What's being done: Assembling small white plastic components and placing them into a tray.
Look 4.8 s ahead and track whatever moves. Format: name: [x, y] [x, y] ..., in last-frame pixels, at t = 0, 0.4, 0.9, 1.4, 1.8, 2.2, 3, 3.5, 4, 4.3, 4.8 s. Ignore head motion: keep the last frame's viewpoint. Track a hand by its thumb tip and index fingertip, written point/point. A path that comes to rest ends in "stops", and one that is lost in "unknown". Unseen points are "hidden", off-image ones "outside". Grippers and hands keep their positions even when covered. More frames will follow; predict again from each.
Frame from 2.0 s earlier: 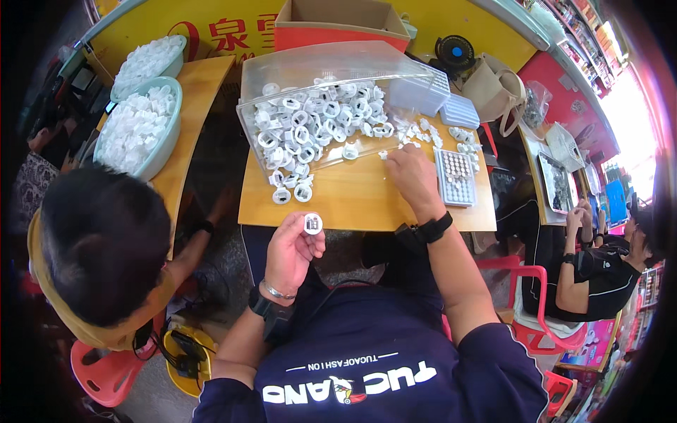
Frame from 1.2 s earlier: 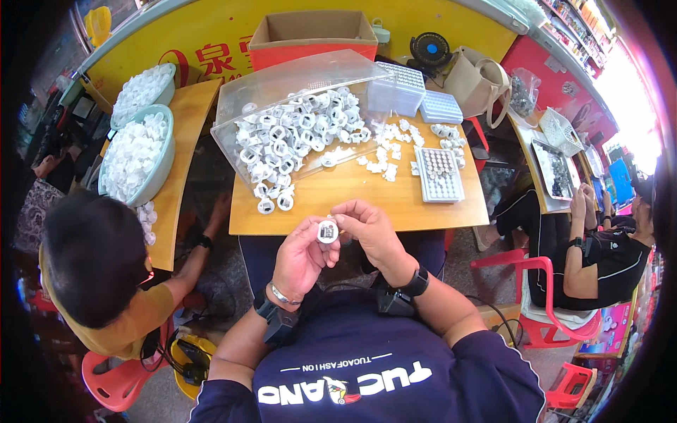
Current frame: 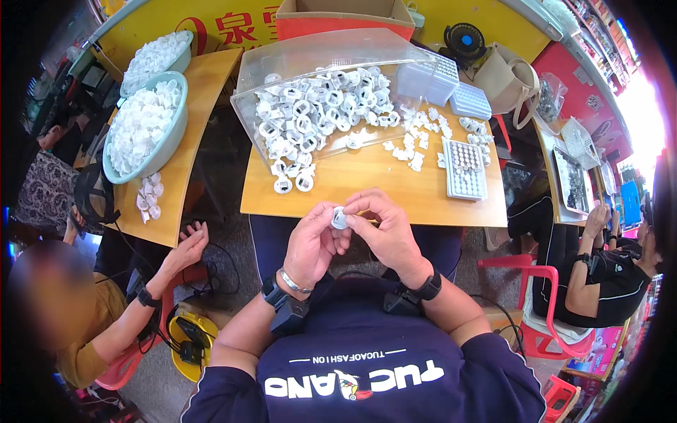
white round plastic housing: [340, 219] [343, 217] [347, 211] [347, 211] [351, 217] [354, 210] [333, 208] [356, 212] [354, 219] [355, 220] [354, 213]
left hand: [327, 208]/[342, 212] [332, 208]/[345, 208] [342, 214]/[351, 199] [343, 214]/[352, 200] [346, 222]/[355, 206] [350, 213]/[358, 205] [324, 202]/[335, 199] [347, 228]/[360, 202] [352, 236]/[361, 207] [352, 233]/[363, 207] [347, 234]/[359, 201]
right hand: [350, 221]/[348, 214] [347, 220]/[348, 208] [351, 214]/[358, 205] [353, 216]/[359, 210] [355, 220]/[360, 214] [358, 214]/[361, 209] [405, 168]/[407, 152] [354, 222]/[359, 202] [361, 214]/[362, 211] [361, 210]/[362, 210] [362, 217]/[363, 205]

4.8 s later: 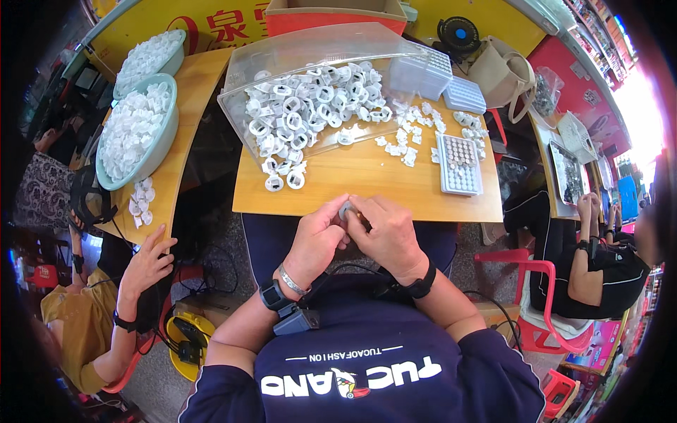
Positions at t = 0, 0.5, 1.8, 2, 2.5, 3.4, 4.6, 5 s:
white round plastic housing: [346, 210] [346, 210] outside hidden hidden hidden hidden hidden
white round plastic housing: [295, 180] [295, 180] [295, 180] [295, 180] [295, 180] [295, 180] [300, 180] [333, 204]
left hand: [340, 232]/[352, 198] [340, 223]/[349, 200] [302, 190]/[314, 174] [286, 190]/[297, 176] [300, 212]/[311, 200] [300, 218]/[311, 207] [267, 202]/[270, 185] [279, 204]/[293, 193]
right hand: [354, 214]/[355, 202] [355, 215]/[355, 203] outside [440, 32]/[434, 26] [405, 164]/[408, 154] [423, 109]/[422, 102] [310, 182]/[317, 183] [345, 207]/[344, 210]

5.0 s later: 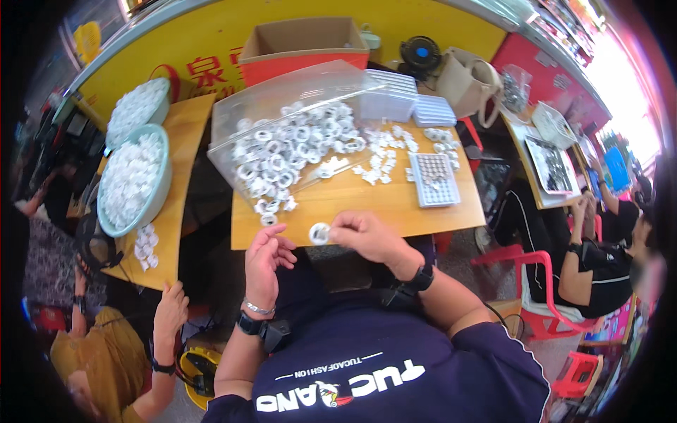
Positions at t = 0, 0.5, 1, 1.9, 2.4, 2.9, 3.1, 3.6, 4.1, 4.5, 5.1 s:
white round plastic housing: [319, 234] [340, 239] [337, 231] [351, 239] [356, 252] [362, 233] [361, 227] [356, 225] [353, 226] [357, 228] [359, 229]
left hand: [273, 238]/[284, 228] [324, 233]/[343, 226] [321, 225]/[337, 224] [335, 232]/[349, 233] [348, 245]/[356, 249] [348, 228]/[360, 231] [348, 221]/[361, 227] [345, 221]/[355, 225] stops
right hand: [331, 235]/[332, 238] [352, 235]/[351, 240] [436, 190]/[437, 189] [363, 240]/[366, 236] [359, 252]/[366, 247] [366, 238]/[372, 235] [368, 232]/[370, 229] [366, 230]/[366, 225] [362, 234]/[363, 229] [364, 233]/[366, 227] [367, 235]/[370, 229]

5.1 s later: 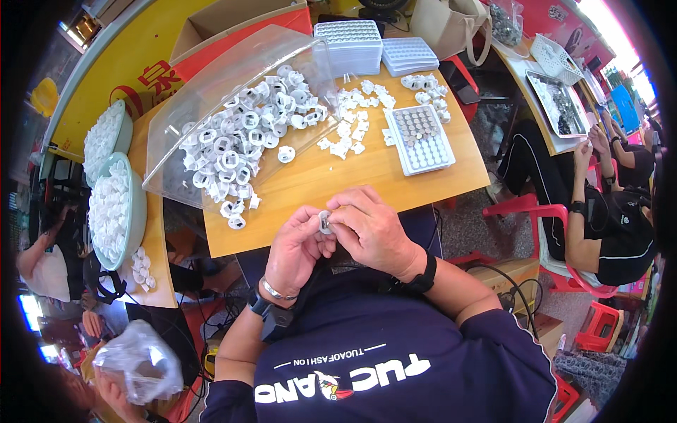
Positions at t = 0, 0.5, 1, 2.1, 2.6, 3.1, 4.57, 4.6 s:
white round plastic housing: [325, 222] [329, 221] [320, 211] [320, 225] [305, 201] [269, 211] [251, 217] [250, 214]
left hand: [312, 213]/[324, 218] [319, 215]/[329, 215] [304, 206]/[320, 206] [309, 216]/[326, 215] [294, 195]/[307, 194] [258, 207]/[275, 201] [236, 215]/[246, 208] [236, 213]/[247, 205]
right hand: [339, 224]/[339, 219] [338, 219]/[341, 214] [403, 157]/[403, 153] [340, 219]/[340, 215] [356, 183]/[355, 178] [352, 195]/[351, 188] [334, 48]/[321, 6] [331, 48]/outside

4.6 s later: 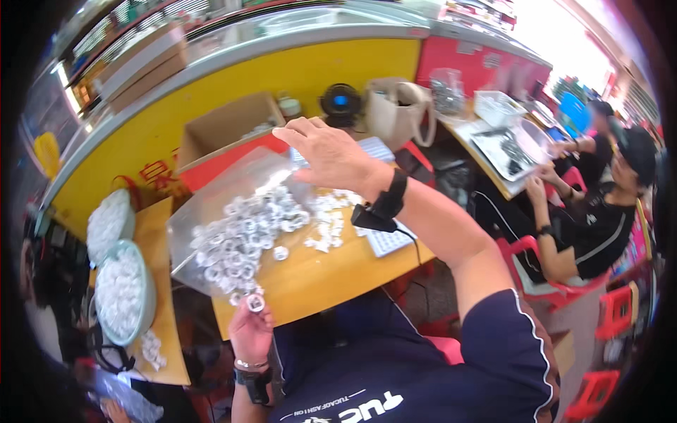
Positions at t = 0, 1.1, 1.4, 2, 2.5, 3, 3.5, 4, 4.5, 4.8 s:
white round plastic housing: [255, 302] [251, 308] [253, 306] [278, 297] [298, 282] stops
red cardboard box: [231, 137] [231, 137] [231, 137] [231, 137] [231, 137] [231, 137] [227, 143] [227, 142] [220, 155] [220, 142]
left hand: [241, 304]/[249, 297] [237, 308]/[247, 302] [239, 306]/[250, 300] [267, 296]/[278, 293] [290, 286]/[292, 277] [282, 293]/[290, 285] [215, 320]/[217, 310] [233, 294]/[211, 282] [215, 307]/[204, 295] [215, 310]/[206, 298]
right hand: [301, 171]/[282, 133] [270, 188]/[258, 179] [307, 188]/[295, 162] [301, 312]/[287, 293] [305, 235]/[303, 228] [268, 131]/[268, 129] [273, 146]/[255, 134] [266, 148]/[263, 140] [262, 156]/[261, 143] [263, 139]/[261, 125]

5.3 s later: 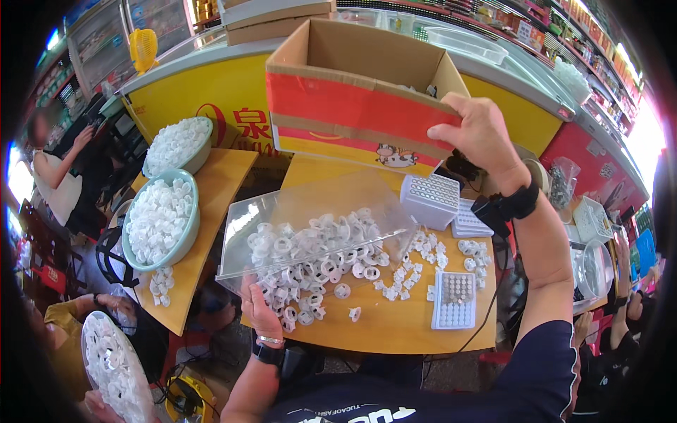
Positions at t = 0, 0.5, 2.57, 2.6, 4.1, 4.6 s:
red cardboard box: [363, 100] [530, 78] hidden hidden hidden hidden
clear round bowl of white parts: [118, 370] [118, 370] [118, 370] [118, 370] [264, 408] [336, 370]
left hand: [252, 286]/[247, 270] [243, 279]/[236, 262] [243, 279]/[237, 264] [238, 284]/[230, 269] outside/[266, 421] [227, 343]/[262, 326]
right hand: [437, 133]/[442, 115] [595, 144]/[601, 120] [580, 216]/[546, 188] [581, 213]/[541, 183] [341, 374]/[297, 336] [419, 353]/[390, 319]

